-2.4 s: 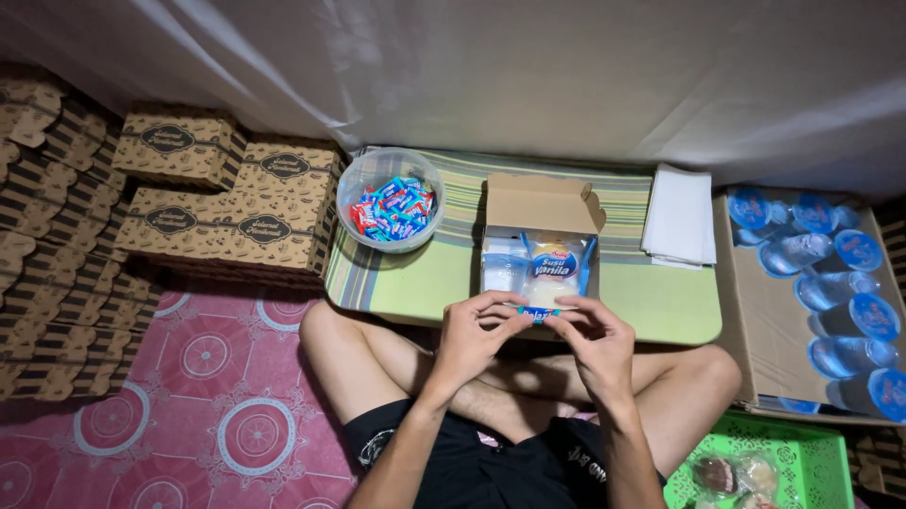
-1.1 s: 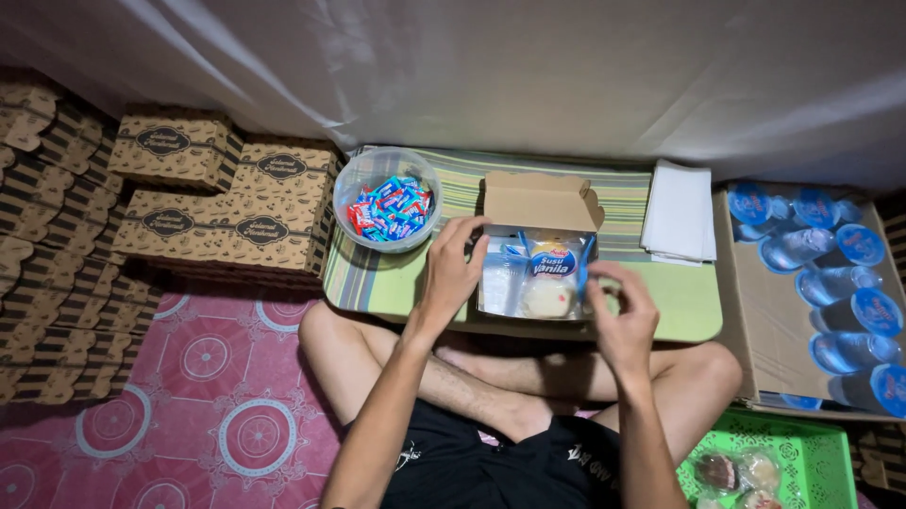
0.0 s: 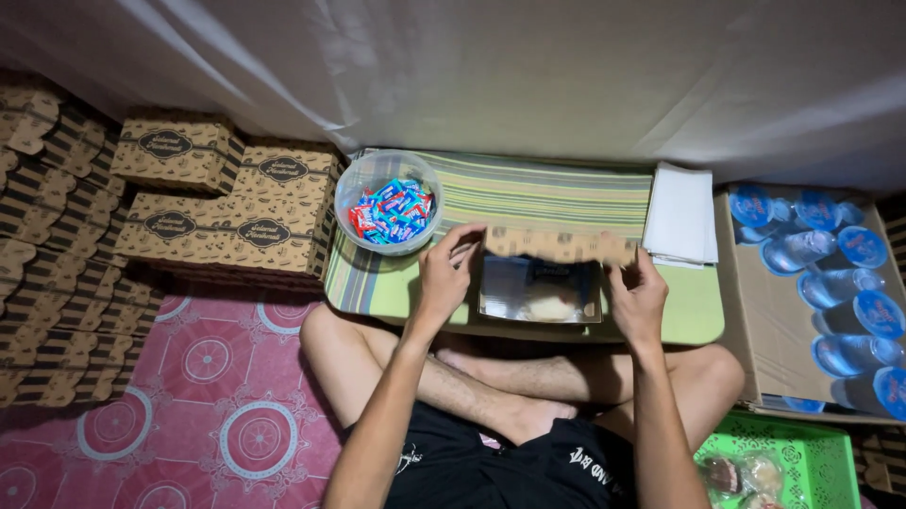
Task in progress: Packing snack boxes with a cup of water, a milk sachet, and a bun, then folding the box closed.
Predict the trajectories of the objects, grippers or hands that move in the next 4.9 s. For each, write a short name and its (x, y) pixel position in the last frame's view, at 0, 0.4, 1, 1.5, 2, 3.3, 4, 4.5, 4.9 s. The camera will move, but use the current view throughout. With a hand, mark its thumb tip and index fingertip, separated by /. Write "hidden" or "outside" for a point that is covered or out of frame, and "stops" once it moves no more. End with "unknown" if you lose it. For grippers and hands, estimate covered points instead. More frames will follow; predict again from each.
left hand: (478, 247)/(486, 223) (476, 255)/(487, 239) (497, 315)/(492, 268) (495, 323)/(492, 278) (501, 334)/(490, 279) (545, 317)/(546, 318) (481, 277)/(475, 254) (489, 270)/(489, 245) (498, 239)/(473, 214)
right hand: (613, 267)/(614, 247) (614, 269)/(610, 244) (624, 302)/(605, 282) (584, 329)/(604, 291) (578, 338)/(600, 293) (546, 319)/(547, 314) (608, 290)/(623, 260) (599, 275)/(596, 252) (584, 249)/(610, 218)

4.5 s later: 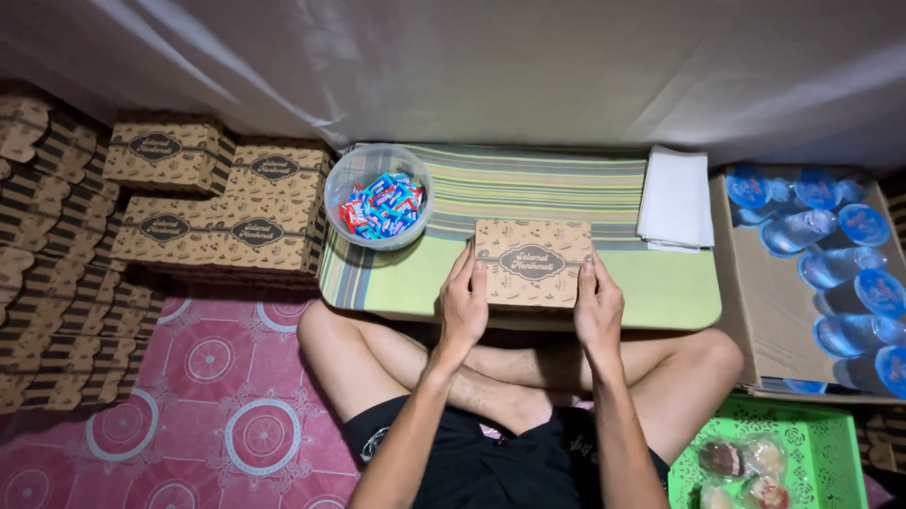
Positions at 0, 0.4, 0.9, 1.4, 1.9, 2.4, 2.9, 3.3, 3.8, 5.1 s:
brown printed cardboard snack box: (532, 264) (531, 264) (534, 266) (535, 266) (532, 265) (528, 275) (467, 323) (364, 344) (224, 280) (226, 172)
left hand: (480, 263)/(480, 239) (487, 232)/(462, 209) (521, 222)/(517, 226) (522, 229)/(523, 225) (493, 239)/(480, 213) (474, 313)/(471, 295) (451, 380)/(394, 346) (377, 398)/(326, 403) (225, 325)/(185, 337) (261, 201)/(184, 186)
right hand: (588, 264)/(586, 242) (572, 238)/(598, 208) (560, 223)/(556, 224) (551, 227)/(546, 225) (597, 227)/(594, 214) (577, 288)/(578, 274) (523, 353)/(532, 319) (407, 377)/(422, 329) (477, 308)/(485, 277) (497, 296)/(509, 268)

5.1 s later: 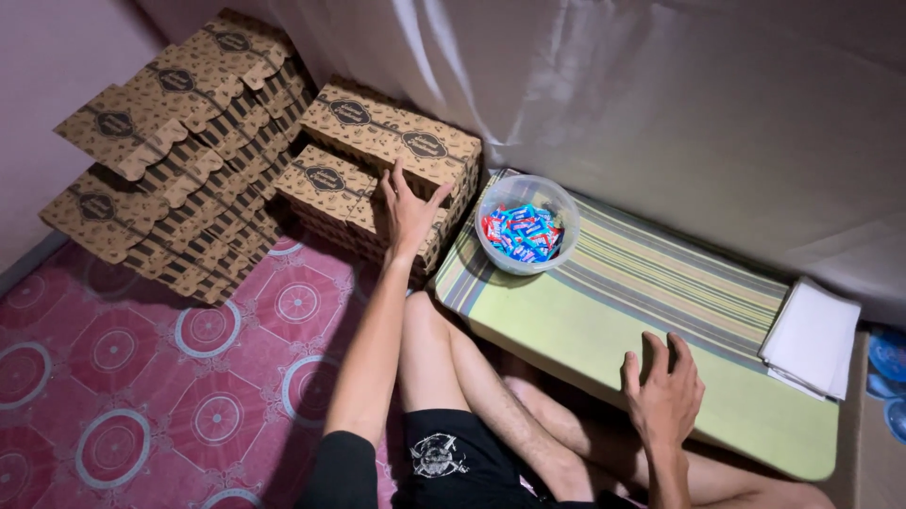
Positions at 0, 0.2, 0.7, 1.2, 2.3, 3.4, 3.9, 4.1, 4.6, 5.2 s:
brown printed cardboard snack box: (426, 153) (428, 149) (430, 145) (453, 143) stops
brown printed cardboard snack box: hidden hidden hidden hidden outside outside outside outside outside (741, 347)
left hand: (451, 188)/(399, 153) (456, 182)/(403, 151) (455, 181)/(405, 152) (550, 326)/(552, 325) (640, 355)/(653, 353) (643, 364)/(659, 367) (643, 366)/(659, 367) (648, 365)/(662, 366) (673, 368)/(677, 342) (658, 410)/(665, 331)
right hand: (629, 358)/(650, 337) (629, 358)/(651, 337) (631, 357)/(652, 335) (638, 355)/(663, 335) outside outside outside outside outside (666, 410)/(698, 396)

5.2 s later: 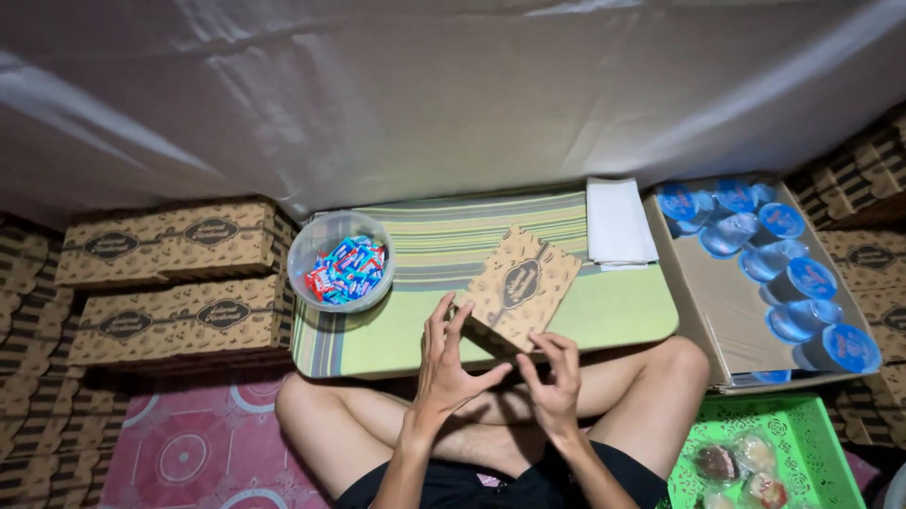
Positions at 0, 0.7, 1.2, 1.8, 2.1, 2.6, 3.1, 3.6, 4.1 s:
brown printed cardboard snack box: (518, 288) (498, 313) (498, 316) (484, 297) stops
left hand: (506, 368)/(470, 303) (450, 378)/(461, 301) (449, 309)/(449, 280) (447, 273)/(431, 249) (474, 286)/(474, 275) (470, 277)/(477, 278) (489, 283)/(488, 276) (463, 275)/(472, 287) (460, 274)/(462, 289)
right hand: (518, 361)/(532, 335) (549, 361)/(574, 317) (543, 368)/(548, 338) (538, 367)/(543, 335) (537, 368)/(540, 336) (555, 331)/(552, 306) (508, 277)/(499, 272) stops

